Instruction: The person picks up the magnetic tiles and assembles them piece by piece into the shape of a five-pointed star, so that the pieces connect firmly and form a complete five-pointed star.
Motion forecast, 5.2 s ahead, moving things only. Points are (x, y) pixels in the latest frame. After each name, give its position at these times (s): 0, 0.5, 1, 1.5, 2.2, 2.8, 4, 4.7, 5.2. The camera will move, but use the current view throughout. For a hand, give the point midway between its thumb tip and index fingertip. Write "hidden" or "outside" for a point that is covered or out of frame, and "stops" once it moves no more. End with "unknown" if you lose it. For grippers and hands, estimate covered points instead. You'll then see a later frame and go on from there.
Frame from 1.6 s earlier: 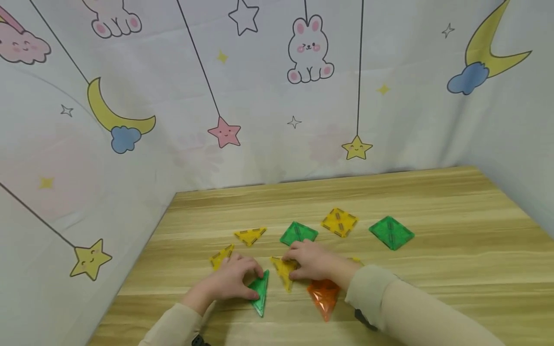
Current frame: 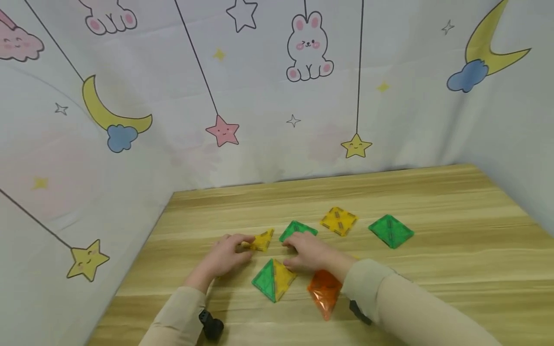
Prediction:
yellow triangular magnetic tile: (262, 240) (264, 243) (262, 250) (253, 256) (250, 246) (252, 237) stops
yellow triangular magnetic tile: hidden hidden (221, 258) (234, 255) (237, 249) (240, 239) stops
orange and yellow magnetic tile assembly: (328, 287) (328, 287) (328, 287) (328, 287) (328, 287) (328, 287) (328, 287) (328, 287) (348, 282)
left hand: (250, 244) (247, 250) (226, 252) (235, 254) (240, 249) (244, 241) (275, 259) (305, 278) (311, 281)
right hand: (278, 251) (264, 244) (259, 245) (250, 251) (265, 247) (298, 243) (353, 264) (366, 279) (364, 280)

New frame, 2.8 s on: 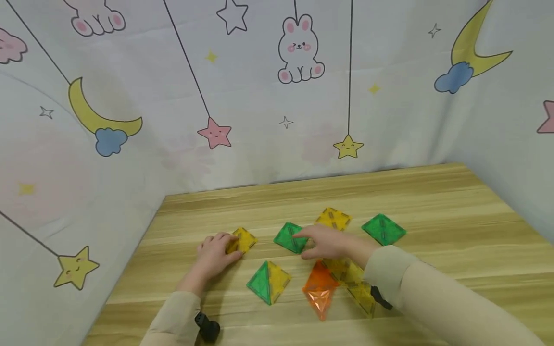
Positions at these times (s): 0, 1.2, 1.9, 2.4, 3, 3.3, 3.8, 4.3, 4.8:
left hand: (239, 243) (270, 262) (300, 279) (306, 282) stops
right hand: (292, 245) (347, 264) (360, 279) (359, 279) (357, 279) (356, 280) (355, 275) (349, 264) (328, 255)

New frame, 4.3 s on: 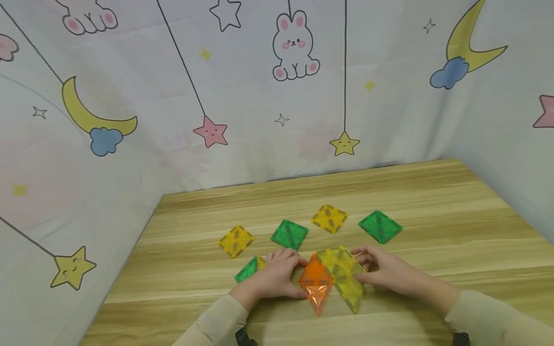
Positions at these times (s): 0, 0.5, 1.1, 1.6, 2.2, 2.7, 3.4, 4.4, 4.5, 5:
orange and yellow magnetic tile assembly: (333, 277) (332, 278) (333, 275) (332, 274) (333, 276) (332, 287) (331, 298) (330, 292) (329, 290) (330, 287)
left hand: (302, 278) (303, 277) (319, 266) (318, 262) (320, 264) (321, 273) (314, 284) (302, 296) (302, 296) (307, 279)
right hand: (346, 261) (325, 252) (329, 255) (331, 257) (330, 262) (328, 275) (334, 277) (349, 279) (349, 278) (346, 272)

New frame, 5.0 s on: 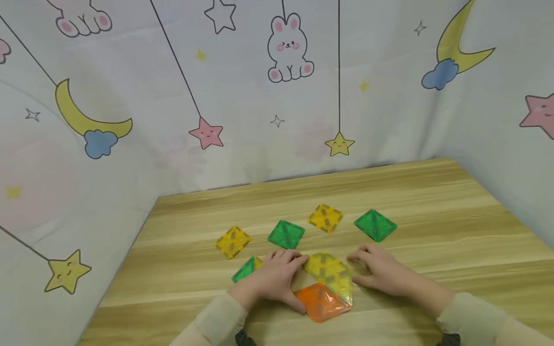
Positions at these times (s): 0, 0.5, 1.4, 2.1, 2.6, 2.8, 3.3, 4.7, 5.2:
orange and yellow magnetic tile assembly: (326, 285) (325, 284) (327, 282) (326, 280) (327, 281) (328, 279) stops
left hand: (303, 278) (299, 274) (297, 277) (298, 275) (301, 266) (301, 261) (303, 258) (312, 263) (315, 264)
right hand: (342, 270) (343, 273) (345, 279) (343, 279) (341, 268) (341, 261) (343, 255) (332, 260) (330, 264)

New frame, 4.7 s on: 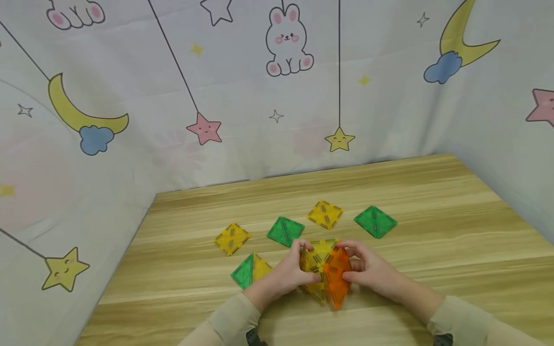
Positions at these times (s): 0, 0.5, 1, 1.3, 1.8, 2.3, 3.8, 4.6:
orange and yellow magnetic tile assembly: (325, 270) (328, 271) (329, 273) (329, 276) (330, 285) stops
yellow magnetic tile diamond: (325, 214) (325, 214) (325, 214) (325, 214) (325, 214) (325, 214) (324, 231) (324, 231)
left hand: (311, 260) (314, 261) (315, 261) (317, 265) (317, 273) (309, 255) (313, 230) (311, 224)
right hand: (332, 257) (330, 261) (330, 263) (329, 268) (332, 277) (331, 253) (328, 229) (328, 222)

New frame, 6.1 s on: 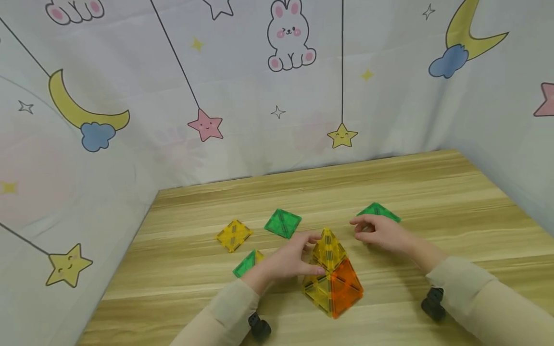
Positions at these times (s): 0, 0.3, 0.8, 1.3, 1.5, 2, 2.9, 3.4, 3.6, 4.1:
orange and yellow magnetic tile assembly: (333, 284) (334, 283) (331, 263) (331, 257) (331, 258) (334, 260) (325, 253) stops
yellow magnetic tile diamond: (328, 249) (328, 249) (327, 231) (326, 226) stops
green magnetic tile diamond: (378, 212) (378, 212) (378, 212) (372, 217) (375, 220) (381, 240) (398, 259) stops
left hand: (319, 250) (323, 260) (319, 243) (318, 237) (318, 237) (334, 235) (380, 256) (386, 263) (385, 264) (382, 267)
right hand: (346, 227) (354, 224) (337, 239) (360, 216) (365, 222) (371, 242) (392, 256) (396, 259) stops

